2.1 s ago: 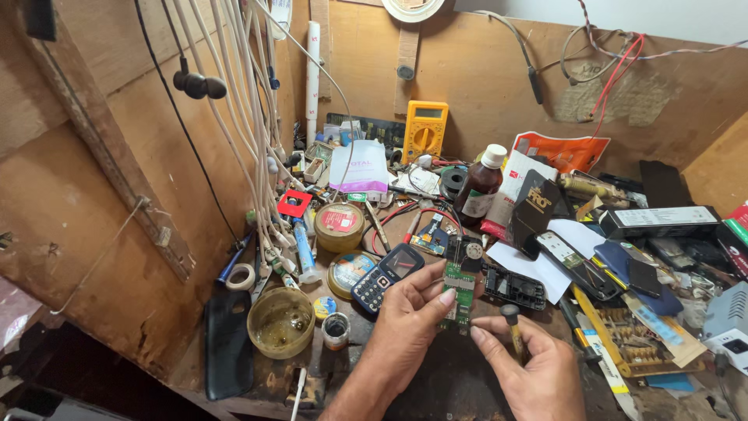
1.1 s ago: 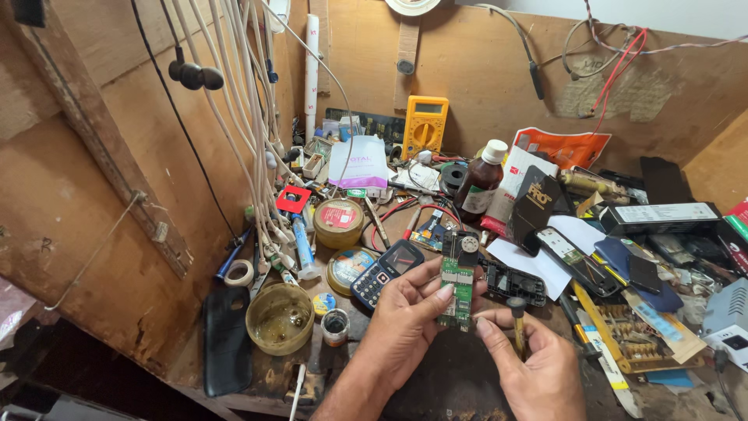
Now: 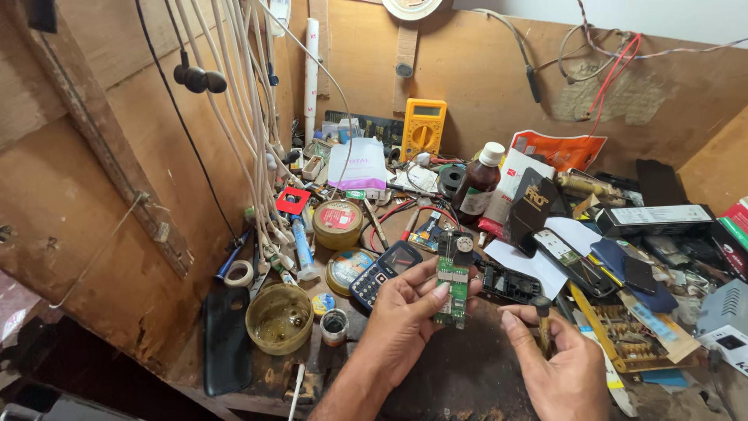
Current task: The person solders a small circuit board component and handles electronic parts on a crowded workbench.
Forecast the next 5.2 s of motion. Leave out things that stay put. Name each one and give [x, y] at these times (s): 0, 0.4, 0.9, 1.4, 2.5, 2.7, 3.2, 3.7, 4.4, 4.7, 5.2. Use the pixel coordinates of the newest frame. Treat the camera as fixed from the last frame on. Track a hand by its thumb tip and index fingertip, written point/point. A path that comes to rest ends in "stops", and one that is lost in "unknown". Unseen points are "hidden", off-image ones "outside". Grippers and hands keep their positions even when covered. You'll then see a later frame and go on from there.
green phone circuit board: [452, 281] [459, 286] [484, 340] [493, 309] [486, 299] [487, 300] [488, 300] [479, 311] [471, 311] [466, 311] [466, 307]
brass-colored screwdriver: [543, 330] [542, 329] [541, 305] [560, 316] [561, 322] [562, 323] [561, 323] [553, 322] [541, 318] [540, 320] [516, 325]
left hand: [447, 285]/[457, 259] [450, 287]/[460, 265] [471, 334]/[496, 321] [425, 280]/[425, 262] [442, 311]/[422, 284] [443, 310]/[421, 283] [427, 313]/[412, 283] [420, 316]/[413, 284] [425, 330]/[417, 286] [427, 329]/[417, 283] [432, 327]/[422, 276]
right hand: [510, 320]/[508, 315] [507, 324]/[505, 322] [502, 311]/[502, 304] [518, 307]/[525, 310] [521, 304]/[528, 312] [522, 305]/[529, 313] [520, 306]/[525, 313] [509, 306]/[518, 313] [492, 309]/[512, 322] [491, 317]/[520, 314] [473, 322]/[499, 314]

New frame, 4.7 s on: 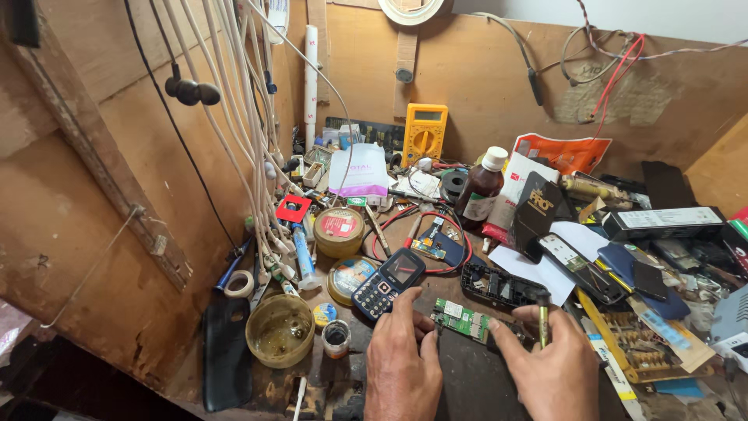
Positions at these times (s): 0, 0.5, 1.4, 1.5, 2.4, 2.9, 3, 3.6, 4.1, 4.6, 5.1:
brass-colored screwdriver: [543, 326] [519, 332] [548, 327] [551, 329] [556, 337] hidden hidden hidden hidden hidden hidden
red multimeter probe: [413, 230] [413, 230] hidden hidden [419, 168] [494, 271] [494, 283] [498, 289] [510, 292] [495, 268] [479, 269]
black multimeter probe: hidden hidden hidden hidden hidden hidden hidden hidden [411, 113] [423, 195] [457, 223]
left hand: [429, 337]/[418, 290] [434, 335]/[423, 283] [403, 225]/[404, 219] [420, 219]/[410, 214] [413, 190]/[408, 183] [513, 278]/[498, 285] [485, 260]/[460, 275] [410, 196]/[408, 189] [418, 134]/[405, 132] [439, 223]/[428, 218] [457, 254]/[445, 244]
right hand: [493, 324]/[523, 320] [475, 329]/[502, 320] [545, 324]/[554, 308] [550, 320]/[562, 308] [552, 324]/[564, 313] [488, 304]/[487, 278] [486, 305]/[487, 281] [499, 301]/[502, 286] [494, 297]/[501, 286] [486, 266]/[482, 263] [456, 276]/[451, 277]

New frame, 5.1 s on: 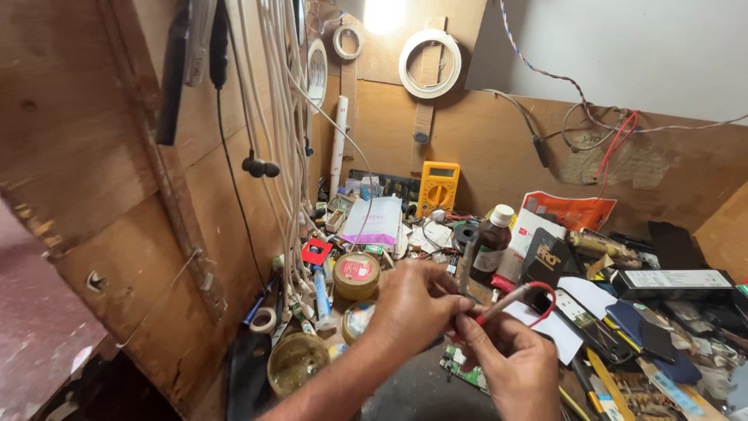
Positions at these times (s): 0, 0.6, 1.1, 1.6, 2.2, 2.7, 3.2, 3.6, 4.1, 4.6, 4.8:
red multimeter probe: [486, 315] [491, 322] [500, 336] [500, 332] [491, 339] [500, 320] [530, 325] [505, 349] [495, 348] [518, 356] [519, 354]
black multimeter probe: [465, 271] [477, 303] [488, 314] [488, 311] [481, 313] [487, 299] [415, 298] [411, 316] [412, 325] [419, 326] [418, 326]
yellow multimeter: [438, 189] [442, 175] [441, 183] [439, 182] [442, 182] [436, 188] stops
left hand: [465, 300]/[454, 290] [450, 197]/[446, 196] [445, 203]/[439, 201] [442, 190]/[431, 193] [443, 190]/[434, 188] [440, 187]/[445, 183] [426, 302]/[434, 309] [433, 339]/[430, 325] [434, 346]/[431, 329] [424, 349]/[416, 342] [423, 352]/[416, 338]
right hand: [465, 321]/[461, 321] [480, 334]/[488, 325] [468, 338]/[472, 337] [459, 337]/[458, 332] [476, 339]/[471, 345] [483, 329]/[492, 325] [512, 337]/[504, 331] [485, 367]/[480, 353] [474, 367]/[469, 359] [493, 363]/[498, 354] [492, 361]/[497, 353]

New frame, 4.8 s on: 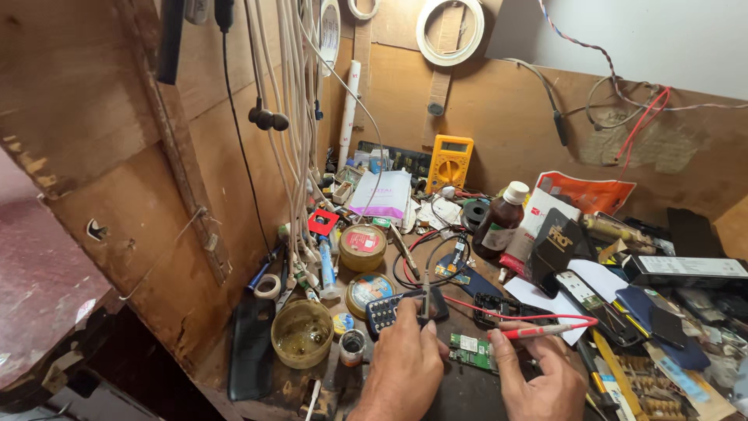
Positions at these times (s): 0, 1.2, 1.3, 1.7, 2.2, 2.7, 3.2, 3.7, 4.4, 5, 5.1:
red multimeter probe: [526, 332] [508, 338] [505, 335] [499, 333] [499, 334] [517, 346] stops
right hand: [498, 338]/[504, 330] [488, 342]/[492, 329] [484, 341]/[487, 327] [476, 339]/[480, 327] [474, 339]/[477, 328] [490, 350]/[492, 343] [487, 349]/[489, 341] [487, 353]/[488, 344] [485, 353]/[492, 349] [489, 352]/[491, 342] [486, 354]/[488, 345]

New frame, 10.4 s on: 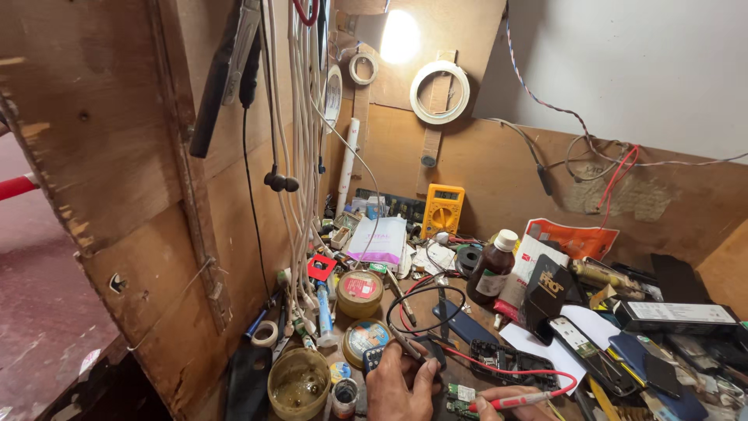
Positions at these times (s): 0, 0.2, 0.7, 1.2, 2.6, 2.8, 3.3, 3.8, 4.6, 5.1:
red multimeter probe: [510, 402] [510, 404] [516, 401] [513, 400] [510, 399] [512, 399] [510, 401] [520, 394] [465, 371] [424, 358]
black multimeter probe: [409, 350] [410, 350] [410, 351] [411, 350] [409, 349] [409, 349] [410, 350] [410, 348] [489, 343] [540, 360]
left hand: [430, 360]/[421, 348] [429, 363]/[422, 350] [431, 363]/[424, 353] [432, 362]/[423, 355] [431, 362]/[421, 354] [431, 361]/[421, 354] [429, 360]/[419, 348] [427, 358]/[420, 347] [476, 369]/[477, 353] [428, 353]/[425, 343]
right hand: [485, 403]/[487, 396] [487, 408]/[482, 397] [487, 406]/[489, 401] [486, 405]/[485, 397] [481, 403]/[482, 397] [482, 402]/[485, 400] [481, 394]/[491, 400] [494, 392]/[496, 392] [488, 368]/[484, 364] [533, 370]/[532, 356]

